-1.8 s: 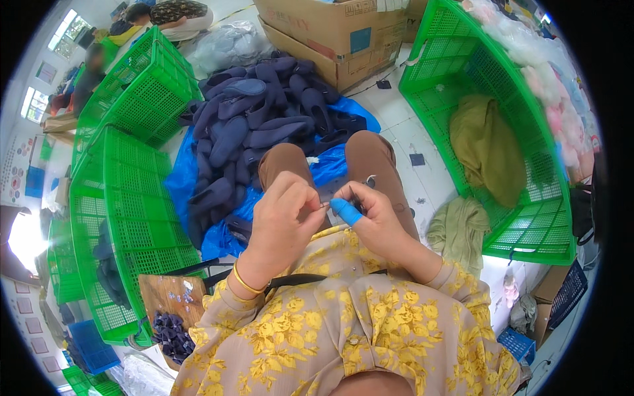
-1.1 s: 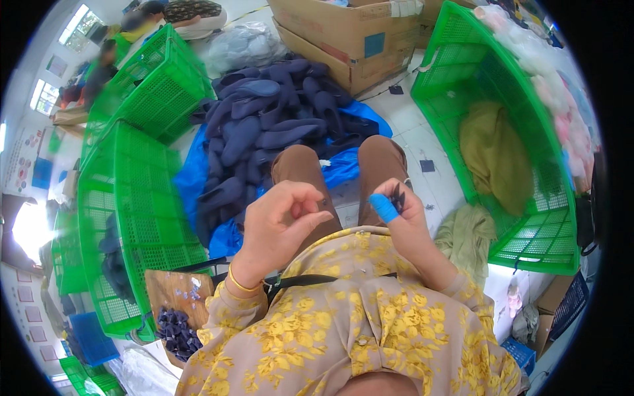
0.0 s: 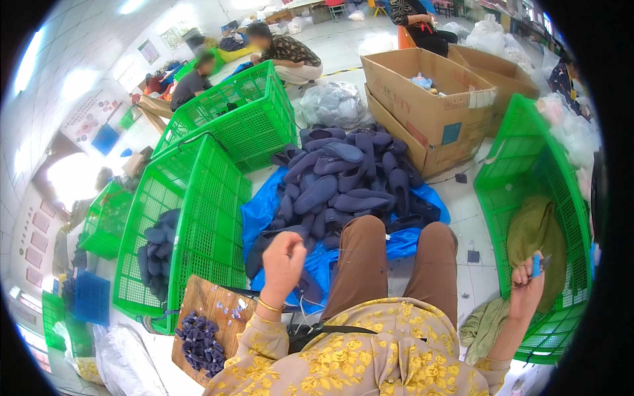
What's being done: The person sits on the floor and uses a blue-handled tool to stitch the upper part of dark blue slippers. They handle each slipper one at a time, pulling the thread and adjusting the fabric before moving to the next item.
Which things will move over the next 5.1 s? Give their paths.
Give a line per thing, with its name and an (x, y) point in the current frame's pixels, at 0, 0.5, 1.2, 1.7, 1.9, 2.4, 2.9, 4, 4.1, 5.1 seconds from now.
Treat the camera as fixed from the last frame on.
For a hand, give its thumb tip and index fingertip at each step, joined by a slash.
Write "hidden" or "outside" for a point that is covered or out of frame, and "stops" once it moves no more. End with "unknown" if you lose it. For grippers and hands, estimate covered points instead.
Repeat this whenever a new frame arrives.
dark blue slipper: (308, 287) (308, 287) (308, 287) (308, 287) (308, 287) (303, 278) (313, 261) (396, 236) (397, 235) (403, 270)
black thread snips: (536, 268) (549, 274) (570, 244) (480, 245) (462, 250) (470, 242) (465, 238) (415, 281) (415, 281) (469, 279)
left hand: (299, 244)/(299, 241) (269, 236)/(268, 233) (325, 200)/(325, 197) (294, 265)/(296, 267) (302, 302)/(304, 303) (310, 304)/(305, 299) (314, 273)/(313, 276) (394, 257)/(399, 245) (394, 258)/(399, 245) (387, 235)/(390, 222)
right hand: (537, 258)/(536, 251) (553, 264)/(553, 259) (571, 231)/(569, 236) (472, 244)/(472, 242) (454, 248)/(455, 244) (463, 239)/(465, 241) (459, 236)/(460, 236) (407, 298)/(406, 284) (406, 297)/(405, 285) (447, 276)/(447, 272)

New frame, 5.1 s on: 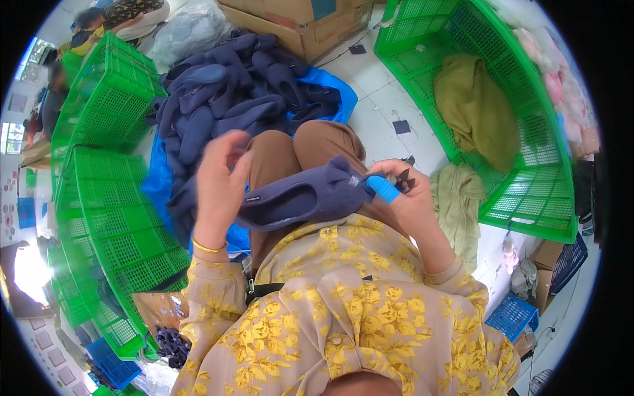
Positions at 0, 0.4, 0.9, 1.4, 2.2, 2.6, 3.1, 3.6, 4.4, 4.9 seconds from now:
dark blue fabric bow: (353, 181) (328, 198) (317, 226) (317, 231) (318, 250) (319, 251) (318, 254) (315, 257) (321, 261) (320, 264)
black thread snips: (402, 181) (386, 188) (383, 209) (381, 222) (378, 233) (376, 239) (374, 244) (367, 242) stops
sewing needle with thread: hidden hidden (331, 220) (329, 227) (326, 244) (326, 247) (326, 251) (321, 254) (325, 257) (324, 260)
left hand: (259, 161)/(255, 143) (321, 204)/(324, 193) (308, 228)/(313, 215) (306, 233)/(314, 221) (304, 244)/(313, 240) (301, 247)/(313, 242) (298, 251)/(313, 245) (310, 248)/(315, 247) (315, 260)/(320, 250) (314, 265)/(316, 255)
right hand: (367, 185)/(365, 179) (348, 211)/(345, 196) (363, 234)/(347, 217) (373, 247)/(340, 225) (374, 256)/(338, 238) (373, 258)/(341, 244) (373, 260)/(342, 250) (368, 264)/(332, 251) (372, 272)/(328, 256) (364, 276)/(327, 259)

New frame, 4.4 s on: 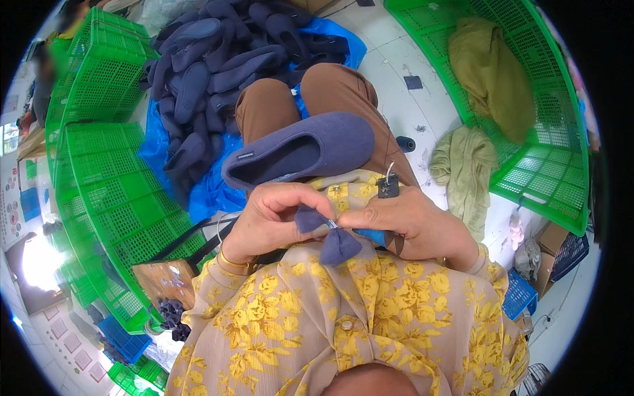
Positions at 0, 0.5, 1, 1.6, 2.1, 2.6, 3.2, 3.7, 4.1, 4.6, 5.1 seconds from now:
dark blue fabric bow: (330, 228) (329, 230) (334, 229) (336, 226) (324, 201) (341, 192) (280, 174) (342, 163) (343, 152) (332, 157) (332, 157)
black thread snips: (389, 210) (385, 210) (381, 209) (374, 208) (378, 189) (456, 153) (429, 174) (413, 185) (378, 156) (371, 157) (369, 157)
left hand: (323, 226)/(329, 214) (322, 231)/(323, 220) (325, 232)/(331, 220) (328, 226)/(331, 216) (328, 204)/(329, 198) (333, 197)/(336, 191) (277, 174)/(281, 178) (336, 156)/(338, 167) (304, 151)/(308, 157) (317, 162)/(321, 161) (325, 158)/(326, 162)
right hand: (387, 241)/(338, 222) (378, 245)/(338, 225) (372, 239)/(344, 226) (365, 232)/(347, 215) (356, 207)/(340, 192) (454, 136)/(439, 128) (589, 161)/(591, 161) (402, 178)/(387, 154) (354, 163)/(354, 154) (345, 163)/(345, 160) (344, 167)/(348, 162)

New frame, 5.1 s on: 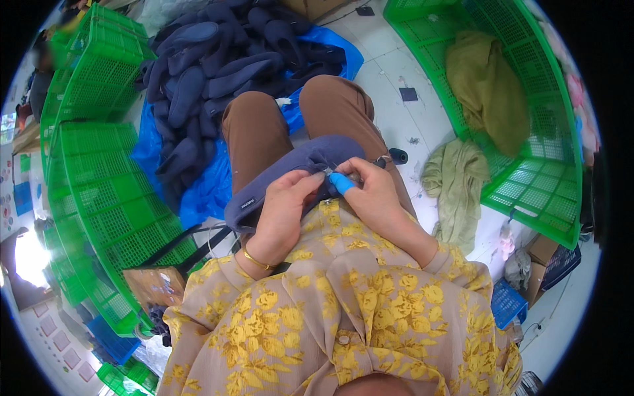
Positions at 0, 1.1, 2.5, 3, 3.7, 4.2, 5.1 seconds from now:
dark blue fabric bow: (326, 172) (317, 181) (313, 183) (316, 186) (315, 183) (322, 191) (324, 188)
black thread snips: (363, 173) (365, 184) (355, 184) (350, 183) (499, 104) (454, 136) (362, 194)
left hand: (319, 173)/(319, 177) (314, 178)/(317, 176) (307, 183)/(314, 171) (313, 186)/(320, 177) (314, 183)/(321, 174) (322, 189)/(327, 186) (320, 189)/(325, 183)
right hand: (338, 182)/(342, 177) (346, 191)/(345, 180) (342, 199)/(331, 182) (336, 185)/(331, 167) (505, 84)/(494, 77) (565, 147)/(568, 137) (358, 205)/(348, 192)

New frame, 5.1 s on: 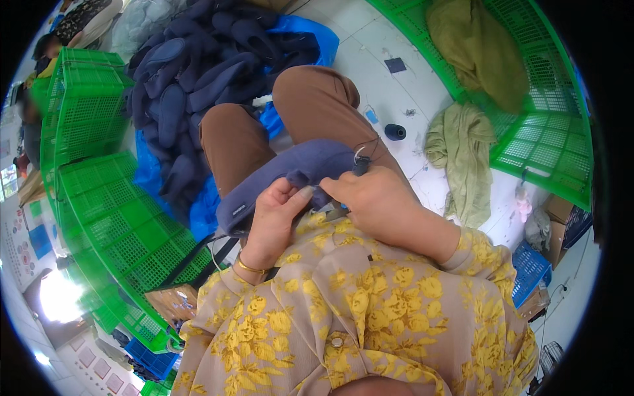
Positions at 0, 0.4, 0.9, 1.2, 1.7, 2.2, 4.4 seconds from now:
dark blue slipper: (285, 173) (285, 174) (279, 177) (278, 177) (277, 178) (277, 177) (227, 170)
dark blue fabric bow: (310, 188) (319, 188) (319, 186) (325, 183) (325, 181) (314, 179) hidden
black thread snips: (350, 188) (352, 185) (338, 181) (350, 170) (346, 168) (328, 165) hidden
left hand: (307, 189)/(312, 181) (315, 189)/(306, 190) (318, 193)/(312, 192) (310, 187)/(312, 188) (313, 182)/(321, 181) (311, 183)/(316, 182) (258, 222)/(251, 207)
right hand: (348, 200)/(335, 189) (345, 208)/(340, 196) (339, 194)/(338, 190) (359, 179)/(332, 171) (354, 171)/(329, 168) (325, 179)/(314, 148) unknown

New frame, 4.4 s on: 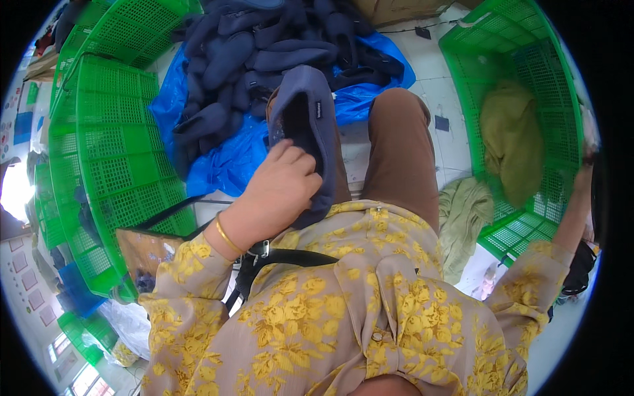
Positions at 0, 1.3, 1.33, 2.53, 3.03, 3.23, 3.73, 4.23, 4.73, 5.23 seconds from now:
dark blue slipper: (302, 139) (330, 152) (330, 152) (334, 153) (335, 150) stops
black thread snips: hidden (361, 212) (361, 213) (362, 219) (360, 213) (353, 216) (352, 201) (381, 199) (372, 207) (370, 209)
left hand: (307, 204)/(313, 185) (318, 224)/(316, 213) (319, 224)/(316, 214) (323, 223)/(320, 214) (325, 221)/(325, 211) (325, 220)/(325, 211) (322, 214)/(322, 205) (322, 217)/(318, 209) stops

